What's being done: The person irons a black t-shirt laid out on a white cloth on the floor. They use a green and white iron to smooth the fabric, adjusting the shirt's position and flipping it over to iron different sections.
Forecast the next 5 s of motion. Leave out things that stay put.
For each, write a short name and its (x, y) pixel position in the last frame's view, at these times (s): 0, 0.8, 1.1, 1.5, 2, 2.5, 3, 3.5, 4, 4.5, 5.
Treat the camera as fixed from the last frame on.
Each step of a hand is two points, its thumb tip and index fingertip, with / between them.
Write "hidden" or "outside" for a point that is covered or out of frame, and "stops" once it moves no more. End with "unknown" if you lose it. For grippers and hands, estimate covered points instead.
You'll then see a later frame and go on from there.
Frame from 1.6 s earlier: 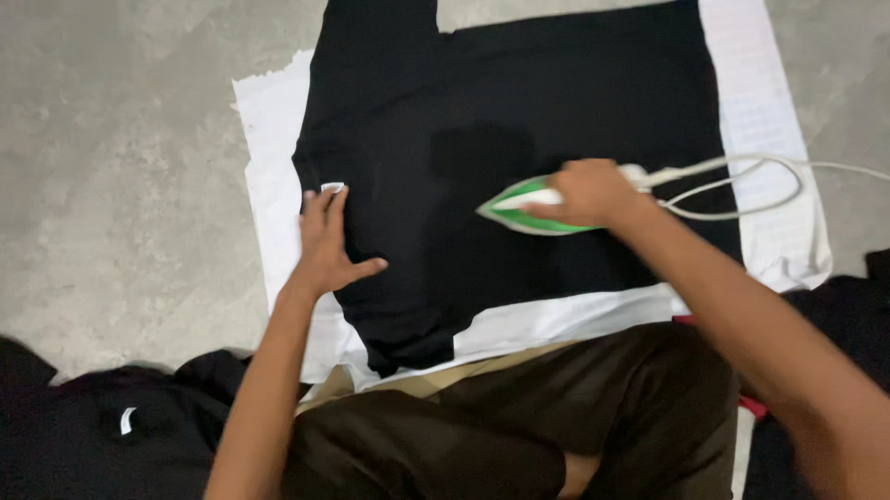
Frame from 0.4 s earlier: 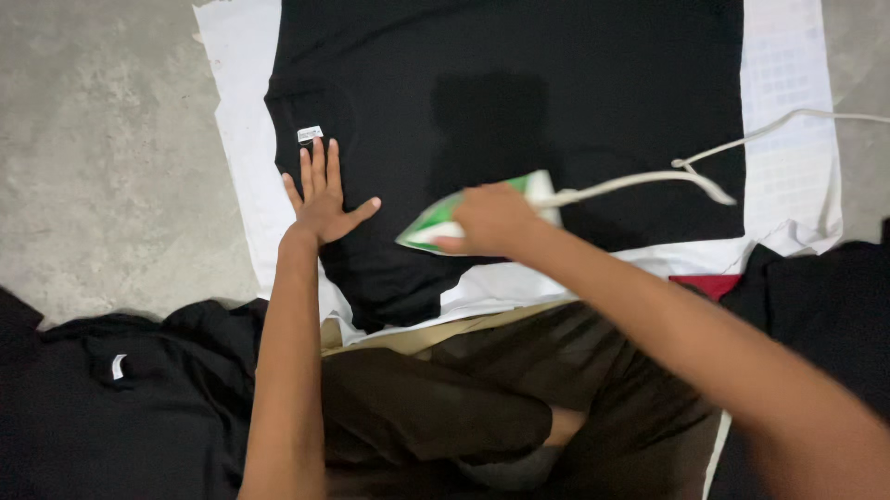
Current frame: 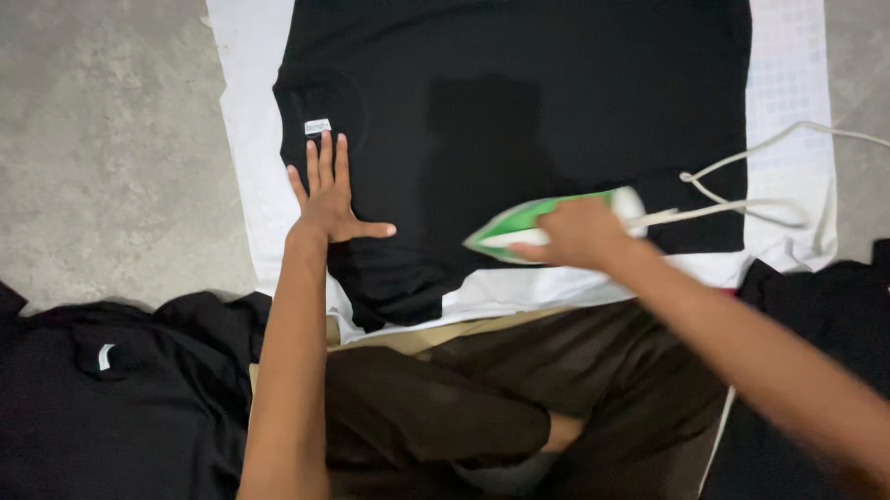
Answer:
green and white iron: (553, 228) (478, 135) (651, 184) (486, 217) (647, 218) (579, 203) outside outside (873, 6) hidden hidden
black t-shirt: (508, 128) (508, 128) (508, 128) (508, 128) (508, 128) (508, 128) (508, 128) (508, 128) (508, 128) (496, 108) (508, 108)
left hand: (396, 233)/(342, 138) (399, 238)/(347, 135) (395, 235)/(343, 134) (397, 229)/(343, 132) (400, 231)/(347, 132) (396, 231)/(343, 134) (383, 227)/(331, 135) (377, 227)/(325, 137) (384, 192)/(338, 124) (326, 164)/(281, 138) (358, 187)/(351, 190)
right hand: (514, 252)/(556, 240) (430, 139)/(464, 133) (618, 190)/(651, 191) (446, 240)/(485, 232) (612, 239)/(647, 231) (534, 216)/(572, 218) outside (882, 39)/(882, 26) (770, 75)/(808, 67) (332, 63)/(297, 53) (353, 33)/(352, 26)

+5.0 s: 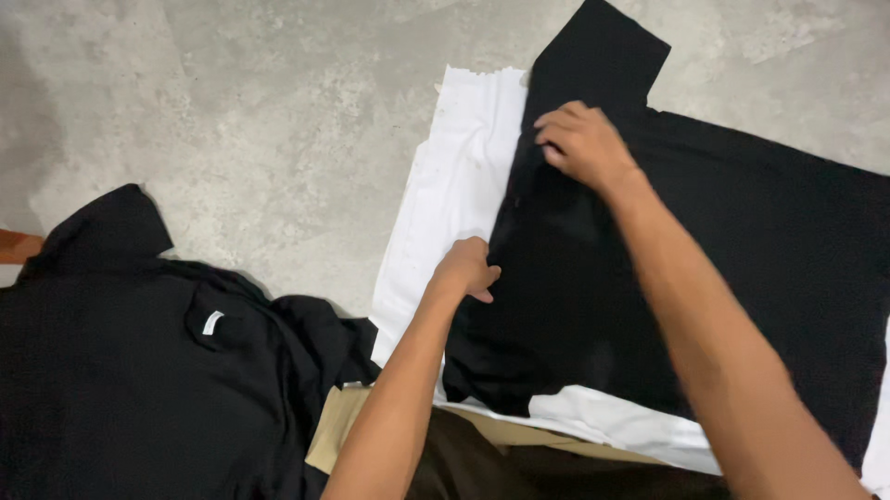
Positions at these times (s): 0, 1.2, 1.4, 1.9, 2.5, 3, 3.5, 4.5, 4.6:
black t-shirt: (674, 264) outside outside outside (180, 434) (179, 449) (158, 472) outside outside
left hand: (496, 273)/(484, 272) outside outside outside (117, 296)/(101, 272) outside outside outside outside
right hand: (545, 150)/(547, 145) outside outside outside (279, 364)/(286, 375) outside outside outside outside

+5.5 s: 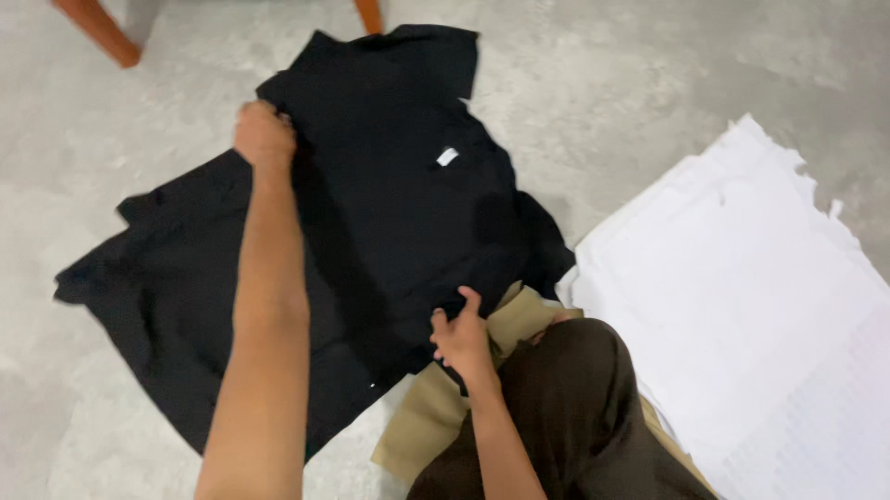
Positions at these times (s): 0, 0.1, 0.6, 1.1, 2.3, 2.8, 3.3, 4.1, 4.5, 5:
black t-shirt: (327, 250) (323, 256) (388, 146) stops
black t-shirt: hidden hidden outside outside outside outside outside (850, 271) (884, 283) (784, 294)
left hand: (286, 118)/(273, 117) (261, 99)/(260, 94) (602, 232)/(607, 198) outside outside outside outside (676, 284)/(709, 271) (703, 275)/(703, 274) (619, 260)/(599, 265)
right hand: (438, 314)/(465, 296) (441, 309)/(461, 296) (790, 369)/(822, 348) outside outside outside outside (793, 372)/(805, 350) (851, 416)/(849, 416) (785, 420)/(811, 422)

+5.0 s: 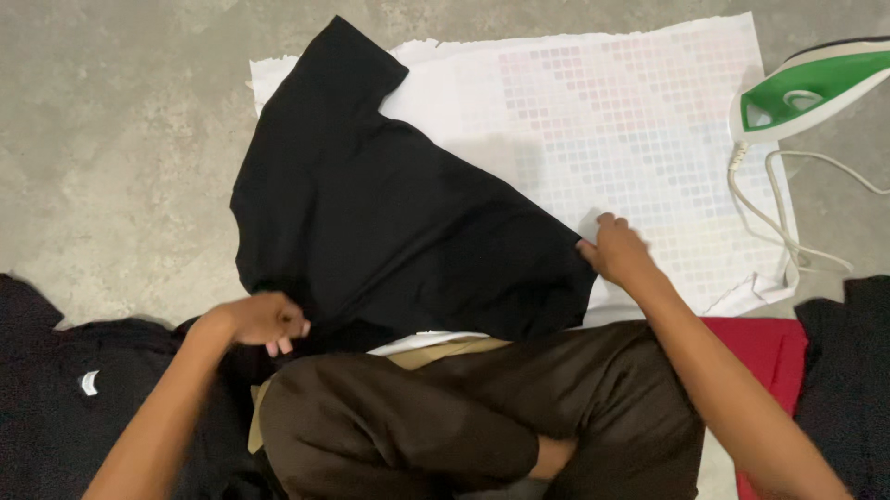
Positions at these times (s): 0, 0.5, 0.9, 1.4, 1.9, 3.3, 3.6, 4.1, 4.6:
green and white iron: (807, 92) (807, 92) (807, 92) (807, 92) (807, 92) (807, 92) (807, 92) (807, 92) (794, 65)
black t-shirt: (410, 229) (425, 237) (453, 199) (477, 171) (469, 179) (498, 222) (483, 230) (492, 235) (492, 235)
left hand: (307, 324)/(306, 338) (406, 158)/(433, 121) (383, 113)/(378, 113) (432, 149)/(423, 116) (335, 309)/(352, 295) (335, 111)/(323, 88) (344, 119)/(332, 92) (413, 167)/(404, 139) (372, 213)/(366, 180)
right hand: (574, 250)/(595, 224) (591, 258)/(575, 230) (648, 204)/(632, 187) (652, 181)/(671, 164) (653, 260)/(658, 225) (625, 138)/(643, 108) (622, 144)/(640, 111) (750, 139)/(815, 129) (749, 104)/(773, 89)

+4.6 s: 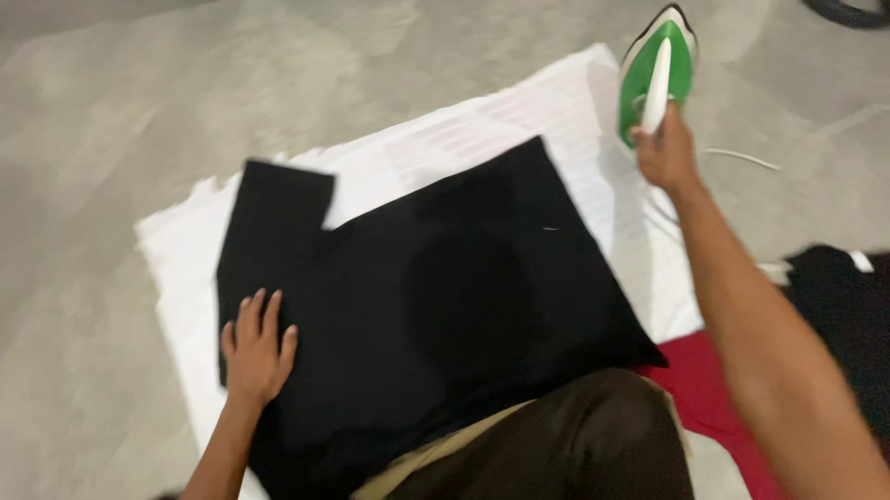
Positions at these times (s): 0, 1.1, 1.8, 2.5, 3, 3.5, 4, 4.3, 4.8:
green and white iron: (656, 78) (290, 232) (293, 207) (281, 174) (295, 191) (286, 170) (308, 286) (282, 296) (278, 306)
left hand: (292, 327)/(279, 293) (286, 339)/(268, 301) (284, 339)/(269, 301) (288, 333)/(260, 298) (284, 334)/(257, 299) (281, 334)/(256, 298) (245, 335)/(238, 331) (247, 371)/(232, 339) (244, 370)/(207, 341)
right hand: (629, 122)/(645, 104) (255, 239)/(292, 213) (257, 208)/(295, 182) (244, 166)/(289, 152) (263, 196)/(297, 170) (251, 176)/(291, 150) (261, 294)/(309, 266) (234, 299)/(282, 275) (247, 326)/(284, 290)

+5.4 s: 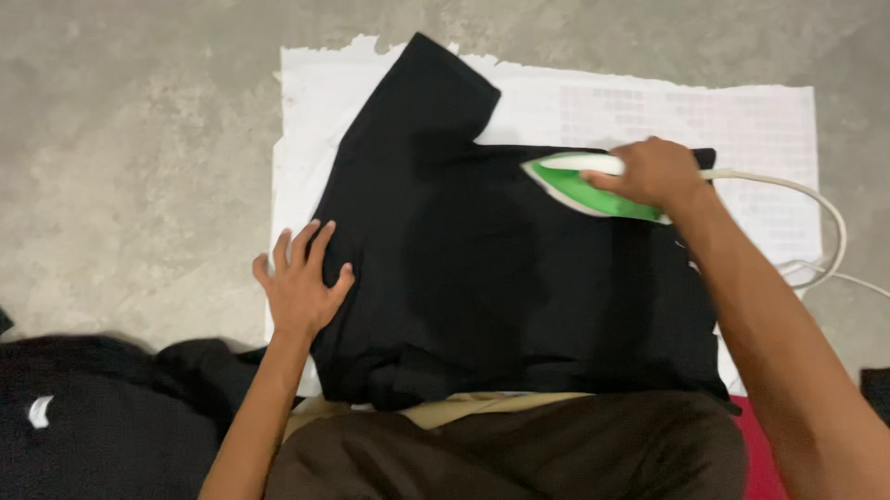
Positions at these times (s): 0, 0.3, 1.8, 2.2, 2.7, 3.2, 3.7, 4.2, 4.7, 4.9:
green and white iron: (601, 186) (560, 193) (648, 214) (553, 205) (566, 225) (405, 226) (404, 223) (477, 235) (616, 238) (521, 255)
left hand: (346, 265)/(332, 226) (349, 221)/(342, 197) (367, 216)/(338, 171) (367, 220)/(338, 172) (347, 221)/(327, 171) (350, 296)/(294, 196) (325, 270)/(317, 209) (320, 273)/(314, 204) (373, 255)/(362, 213) (381, 261)/(364, 217)
right hand: (586, 177)/(617, 167) (535, 179)/(572, 187) (626, 209)/(660, 216) (526, 208)/(561, 204) (537, 233)/(568, 222) (362, 227)/(407, 212) (362, 229)/(405, 210) (447, 248)/(481, 231) (585, 240)/(616, 239) (475, 263)/(513, 259)

